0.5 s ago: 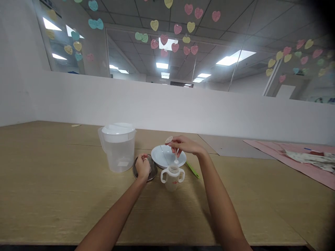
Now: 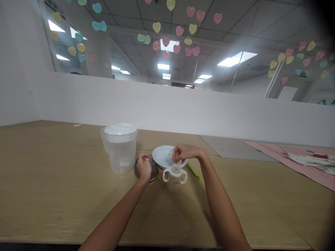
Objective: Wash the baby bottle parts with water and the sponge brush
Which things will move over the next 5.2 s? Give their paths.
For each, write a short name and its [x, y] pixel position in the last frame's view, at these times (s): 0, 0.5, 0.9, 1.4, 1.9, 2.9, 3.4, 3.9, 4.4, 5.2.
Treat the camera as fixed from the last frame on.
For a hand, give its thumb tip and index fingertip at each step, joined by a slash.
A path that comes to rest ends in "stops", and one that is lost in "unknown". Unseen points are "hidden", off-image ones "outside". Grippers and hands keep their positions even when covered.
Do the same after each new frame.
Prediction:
clear plastic bottle cap: [175, 158] [174, 157] [175, 157] [173, 165] stops
small clear bottle with white collar: [147, 164] [147, 163] [148, 163] [146, 163] [148, 164] hidden hidden [150, 155] [160, 153] [156, 154]
left hand: [146, 161]/[147, 156] [148, 164]/[150, 157] [149, 165]/[151, 157] [146, 160]/[144, 155] [150, 162]/[150, 157] [153, 165]/[155, 160] [153, 165]/[155, 160] [148, 153]/[146, 152] [157, 152]/[159, 149] [156, 153]/[157, 150]
right hand: [175, 162]/[174, 162] [176, 166]/[175, 163] [175, 164]/[170, 158] [176, 168]/[171, 158] [175, 163]/[171, 154] [174, 159]/[172, 152] [173, 156]/[173, 152] [167, 149]/[167, 147] [160, 149]/[161, 149] [157, 153]/[158, 150]

